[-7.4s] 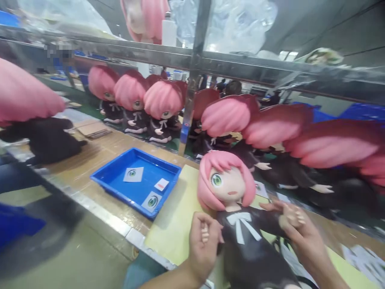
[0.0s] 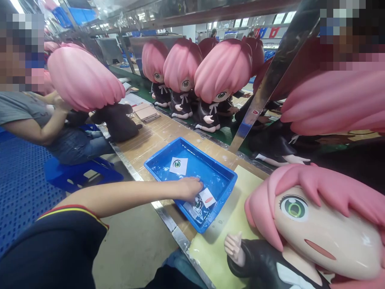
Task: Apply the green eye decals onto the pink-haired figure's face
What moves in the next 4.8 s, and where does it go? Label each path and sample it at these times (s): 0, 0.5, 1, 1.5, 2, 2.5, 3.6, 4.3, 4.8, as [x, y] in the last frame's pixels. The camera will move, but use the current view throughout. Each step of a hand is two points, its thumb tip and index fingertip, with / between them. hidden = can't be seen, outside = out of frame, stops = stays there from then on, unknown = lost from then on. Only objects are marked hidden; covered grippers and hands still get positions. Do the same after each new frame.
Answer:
green eye decal: [196, 210] [196, 199] [200, 170] [200, 163] [218, 166] [382, 254] [370, 241] [368, 240] [373, 239]
left hand: [195, 201]/[199, 190] [196, 196]/[195, 190] [199, 170]/[198, 154] [193, 154]/[190, 148] [213, 167]/[207, 170] [289, 201]/[292, 199] [382, 276]/[372, 217] outside/[364, 219] outside/[370, 217]

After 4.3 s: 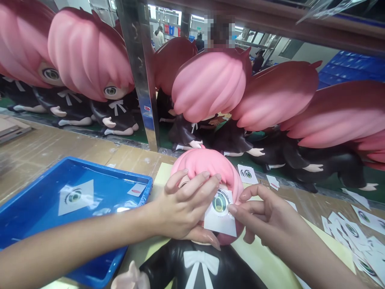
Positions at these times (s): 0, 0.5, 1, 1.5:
left hand: [223, 240]/[217, 190] [226, 248]/[219, 187] [229, 258]/[220, 190] [228, 255]/[219, 186]

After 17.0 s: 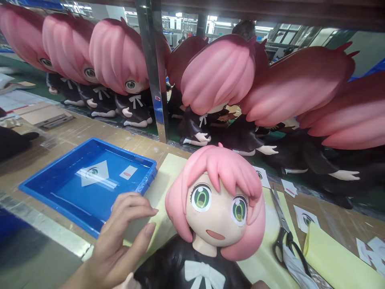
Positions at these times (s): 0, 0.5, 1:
left hand: [143, 215]/[155, 214] [191, 223]/[205, 217] [136, 222]/[131, 232]

